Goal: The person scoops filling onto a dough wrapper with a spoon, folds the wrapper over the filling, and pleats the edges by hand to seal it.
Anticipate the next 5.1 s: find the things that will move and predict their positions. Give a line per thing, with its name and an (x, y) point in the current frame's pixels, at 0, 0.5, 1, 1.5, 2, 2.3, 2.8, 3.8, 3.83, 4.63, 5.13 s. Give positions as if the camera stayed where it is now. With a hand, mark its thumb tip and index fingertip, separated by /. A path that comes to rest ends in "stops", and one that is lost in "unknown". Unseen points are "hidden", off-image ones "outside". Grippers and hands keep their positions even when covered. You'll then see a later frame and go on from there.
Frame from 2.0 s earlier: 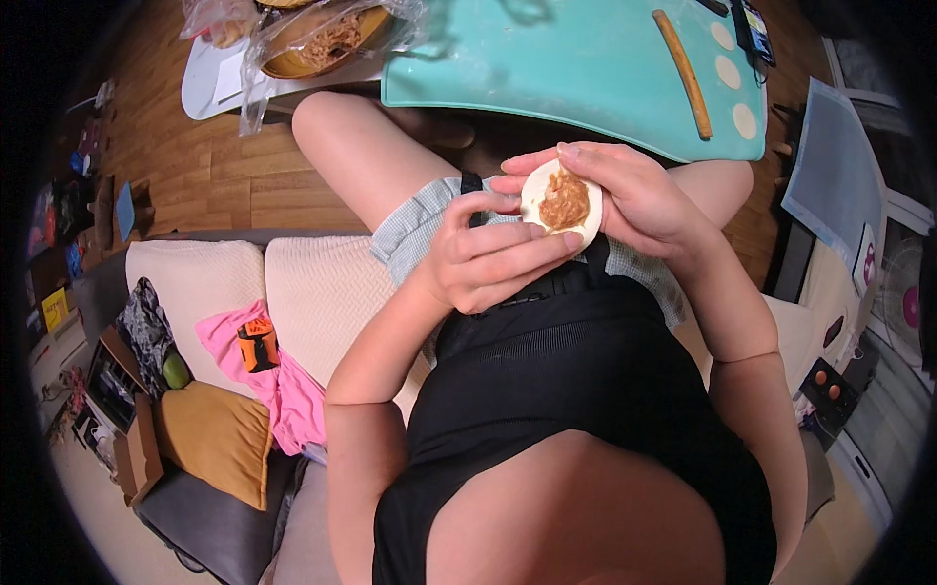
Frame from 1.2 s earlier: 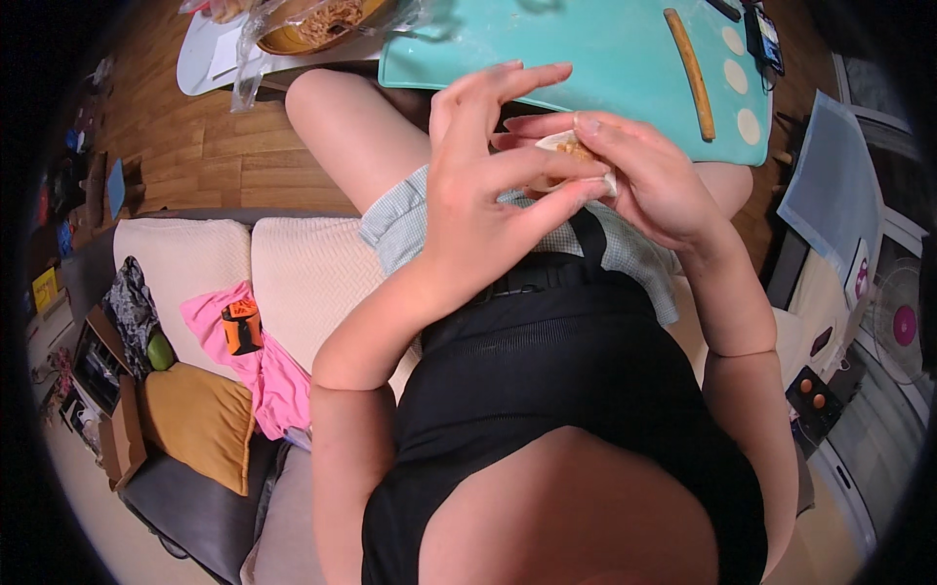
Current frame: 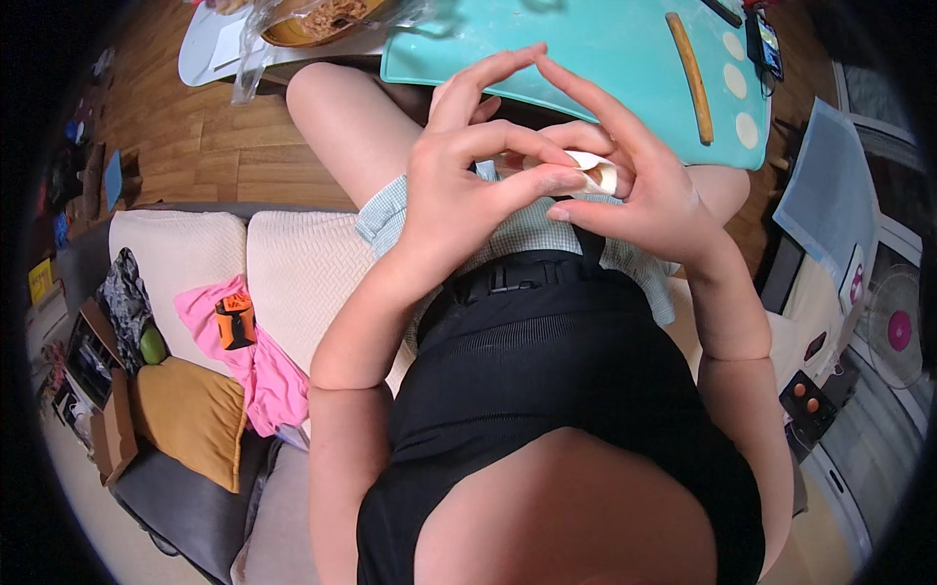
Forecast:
meat-filled dumpling wrapper: (586, 173) (557, 165) (562, 170) (558, 177) (577, 180) (570, 177) (561, 154) (566, 186) (566, 186) (557, 170) (564, 182)
left hand: (560, 180)/(561, 156) (539, 169)/(539, 118) (543, 154)/(550, 135) (571, 184)/(567, 155) (559, 189)/(562, 176) (563, 189)/(566, 144) (551, 184)/(544, 126) (551, 180)/(553, 171) (551, 182)/(554, 174) (555, 191)/(546, 127) (550, 176)/(549, 160)
right hand: (558, 212)/(545, 77) (578, 186)/(567, 139) (584, 182)/(576, 161) (588, 179)/(575, 169) (572, 203)/(573, 130) (565, 195)/(563, 125) (585, 150)/(572, 131) (570, 193)/(566, 132) (564, 199)/(562, 134) (578, 156)/(561, 140) (564, 198)/(562, 137)

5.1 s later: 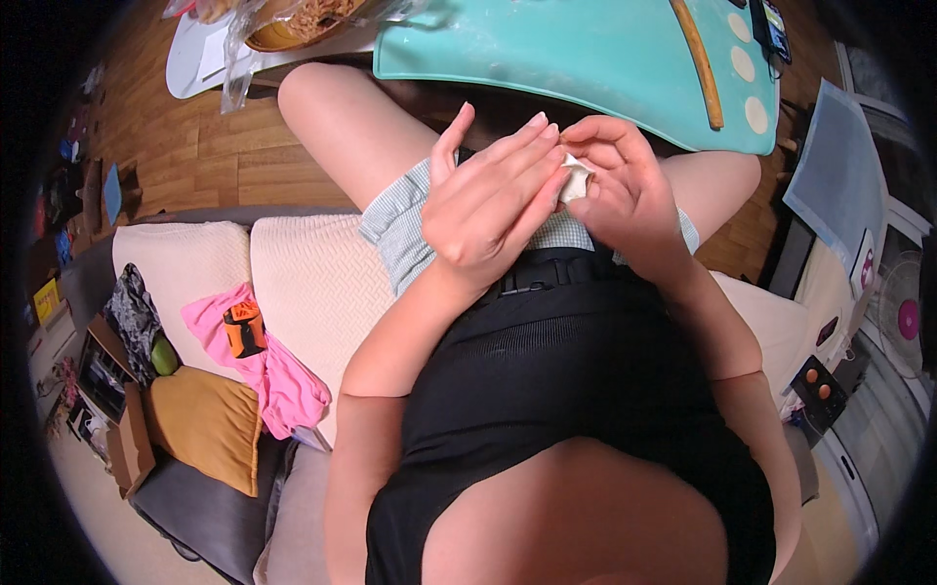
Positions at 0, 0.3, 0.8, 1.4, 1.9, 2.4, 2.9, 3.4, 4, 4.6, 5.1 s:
meat-filled dumpling wrapper: (574, 180) (560, 176) (571, 148) (591, 160) (589, 169) (579, 162) (592, 144) (595, 153) (573, 154) (577, 166) hidden
left hand: (559, 173)/(558, 157) (559, 165)/(559, 122) (577, 174)/(555, 110) (589, 181)/(576, 137) (578, 189)/(583, 141) (597, 184)/(586, 112) (586, 166)/(576, 122) (577, 172)/(586, 137) (586, 174)/(573, 113) (570, 148)/(572, 129) (552, 163)/(568, 144)
right hand: (574, 197)/(570, 131) (560, 209)/(561, 132) (591, 169)/(592, 110) (600, 174)/(600, 119) (599, 169)/(599, 133) (598, 172)/(600, 143) (602, 164)/(617, 116) (601, 166)/(606, 121) (603, 161)/(606, 134) (643, 116)/(537, 111) (611, 126)/(521, 123)

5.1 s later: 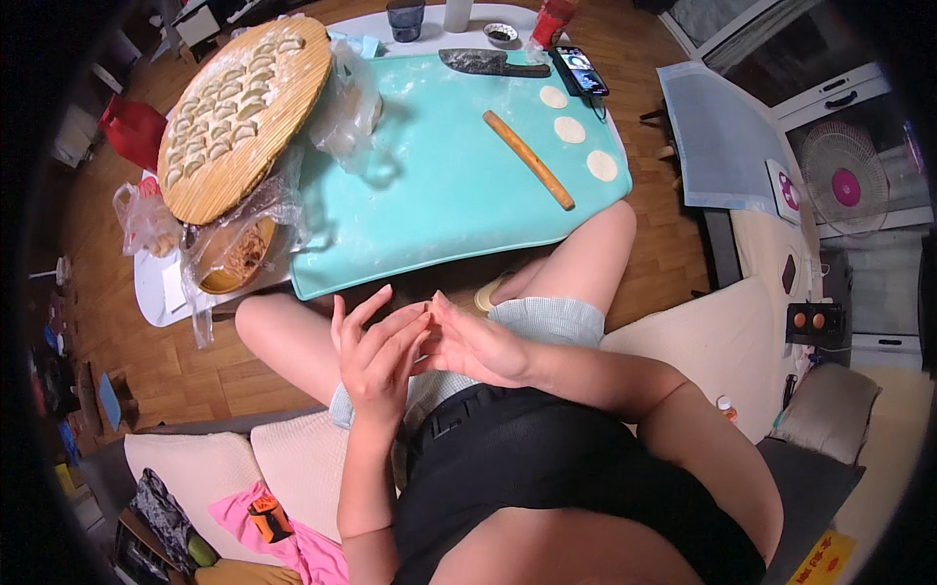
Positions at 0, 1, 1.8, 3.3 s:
left hand: (423, 334)/(425, 317) (416, 342)/(416, 325) (417, 350)/(416, 331) (414, 357)/(404, 330)
right hand: (445, 289)/(391, 316) (433, 292)/(386, 326) (436, 293)/(391, 327) (425, 324)/(398, 323)

